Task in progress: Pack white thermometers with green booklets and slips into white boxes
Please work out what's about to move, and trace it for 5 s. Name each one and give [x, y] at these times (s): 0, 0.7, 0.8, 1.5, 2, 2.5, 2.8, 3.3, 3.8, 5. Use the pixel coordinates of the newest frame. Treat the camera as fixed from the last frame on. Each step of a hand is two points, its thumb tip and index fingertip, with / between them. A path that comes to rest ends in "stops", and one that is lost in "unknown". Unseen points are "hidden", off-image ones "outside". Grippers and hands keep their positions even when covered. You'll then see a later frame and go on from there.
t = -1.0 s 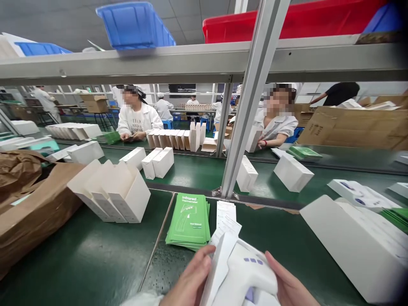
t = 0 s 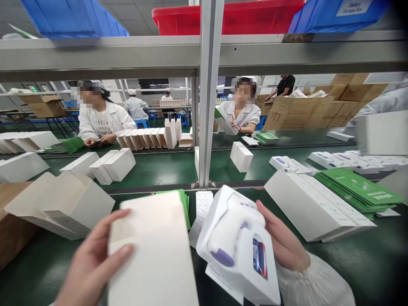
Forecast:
white thermometer in tray: [238, 242] [224, 208] [223, 209] [228, 228] [227, 238] hidden hidden hidden hidden hidden
white paper slip: [223, 285] [217, 240] [217, 239] hidden hidden hidden hidden hidden hidden hidden
white box: [153, 255] [222, 281] [224, 281] [226, 293] [225, 299] [221, 287] [219, 298] outside outside hidden
left hand: [127, 241]/[120, 215] [212, 257]/[201, 220] [213, 257]/[201, 219] [210, 254]/[204, 227] [208, 255]/[203, 233] [204, 257]/[200, 236] [192, 264]/[182, 245] [191, 282]/[191, 264] [200, 285]/[205, 283] unknown
right hand: [253, 202]/[232, 202] [236, 179]/[227, 180] [235, 179]/[226, 180] [236, 195]/[225, 195] [240, 203]/[231, 204] [230, 264]/[221, 261] [237, 274]/[237, 241] [239, 285]/[238, 271] [231, 290]/[226, 279] [225, 243]/[224, 216]

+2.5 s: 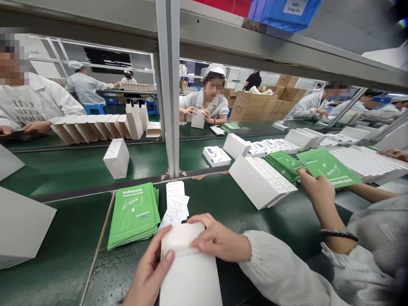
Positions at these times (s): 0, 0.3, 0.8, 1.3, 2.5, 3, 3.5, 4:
white box: [190, 270] [183, 281] [183, 294] [177, 303] hidden [120, 144] outside outside
white paper slip: hidden [168, 224] [168, 224] [168, 224] [168, 224] [168, 224] [176, 202] [183, 203]
left hand: [172, 248]/[169, 228] [159, 258]/[149, 241] [159, 276]/[159, 259] [168, 276]/[174, 272] unknown
right hand: [197, 247]/[190, 246] [204, 254]/[204, 224] [205, 263]/[205, 251] [198, 270]/[194, 262] [190, 231]/[190, 204] [177, 212]/[176, 194] [184, 202]/[180, 198] [193, 188]/[197, 193]

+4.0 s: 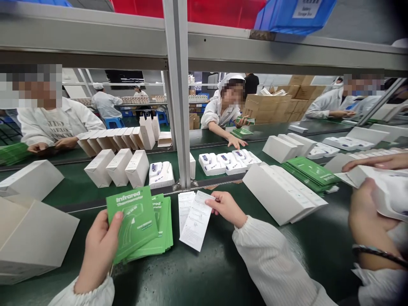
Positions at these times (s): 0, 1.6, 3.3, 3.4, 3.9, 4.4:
white thermometer in tray: [211, 164] [220, 158] [197, 292] [198, 287] [202, 285] [222, 265]
white paper slip: [196, 220] [186, 235] hidden hidden hidden hidden
white box: [41, 241] [41, 241] [41, 241] [41, 241] [33, 237] [120, 296]
right hand: [206, 201]/[211, 206] [221, 169]/[234, 153] [207, 252]/[198, 263] [207, 252]/[199, 263] [212, 247]/[198, 261] [223, 211]/[208, 218]

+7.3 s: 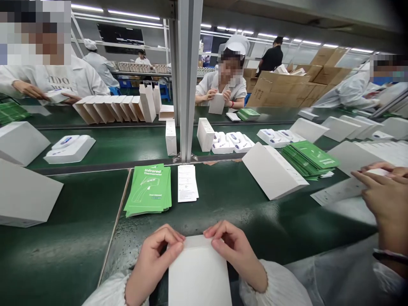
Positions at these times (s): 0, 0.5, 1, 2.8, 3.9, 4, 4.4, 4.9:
white box: [199, 272] [199, 273] [197, 271] [37, 151] stops
white thermometer in tray: [240, 141] [240, 141] [240, 141] [240, 141] [240, 141] [240, 141] [157, 140] [151, 144]
green booklet: [149, 189] [149, 189] [149, 189] [149, 189] [137, 184] [141, 186] [127, 199] [118, 199]
white paper slip: [187, 183] [187, 183] [187, 183] [187, 183] [192, 177] [183, 184] [121, 193] [109, 196]
left hand: [178, 243]/[179, 252] [187, 238]/[192, 242] [179, 262]/[190, 251] [83, 126]/[73, 125] [128, 175]/[133, 169] [132, 175]/[137, 170] [117, 187]/[119, 182] [101, 190]/[105, 185]
right hand: [214, 242]/[217, 243] [212, 237]/[208, 237] [209, 257]/[208, 251] [185, 184]/[182, 162] [199, 153]/[204, 159] [188, 154]/[194, 159] [146, 154]/[151, 146] [144, 159]/[161, 141]

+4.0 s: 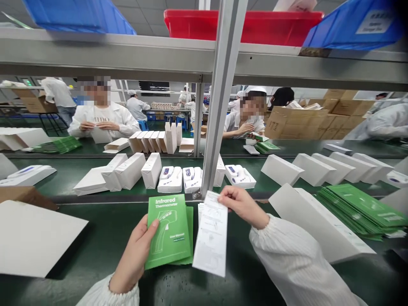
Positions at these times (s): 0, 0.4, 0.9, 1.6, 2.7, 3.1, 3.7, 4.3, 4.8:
white thermometer in tray: [193, 178] [185, 178] [177, 178] [171, 227] outside [201, 305] [220, 257] [217, 218] [220, 246]
green booklet: [167, 230] [152, 243] [143, 242] [163, 291] hidden hidden hidden hidden hidden
white paper slip: [211, 234] [146, 235] [135, 237] [144, 291] hidden hidden hidden hidden hidden
white box: [38, 238] [38, 238] [38, 238] [38, 238] [38, 238] [38, 238] [65, 263] outside outside
left hand: [160, 218]/[163, 209] [144, 230]/[144, 220] [129, 231]/[131, 222] [153, 251]/[161, 234] [173, 294]/[195, 284] [155, 279]/[173, 266] [61, 259]/[49, 245] outside/[178, 269] outside/[193, 277]
right hand: [216, 198]/[221, 203] [171, 191]/[175, 181] [165, 192]/[183, 174] [204, 253]/[174, 199] [223, 245]/[205, 244] [216, 249]/[204, 245] [231, 216]/[219, 212] [237, 189]/[232, 190] [233, 215]/[224, 211]

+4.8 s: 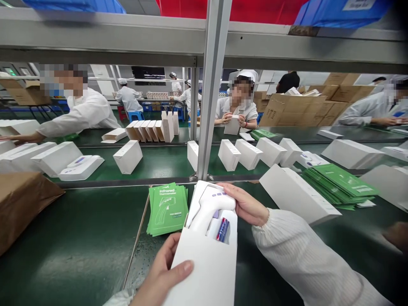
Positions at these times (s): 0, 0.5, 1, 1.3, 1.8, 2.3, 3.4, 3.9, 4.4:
white thermometer in tray: [212, 214] [213, 215] [210, 225] [208, 237] hidden hidden hidden hidden hidden
white box: [204, 272] [205, 276] [204, 282] [201, 287] [194, 275] [200, 287] outside [150, 194] [134, 154]
left hand: [191, 257]/[188, 236] [194, 255]/[192, 239] [202, 233]/[190, 213] [196, 239]/[184, 220] [175, 251]/[165, 232] [177, 267]/[180, 261] [177, 299]/[185, 277] unknown
right hand: [223, 188]/[215, 186] [219, 188]/[216, 190] [214, 201]/[209, 205] [211, 224]/[216, 239] [217, 258]/[214, 226] [217, 269]/[216, 262] [214, 294]/[206, 271] [205, 229]/[203, 210] [212, 204]/[210, 198]

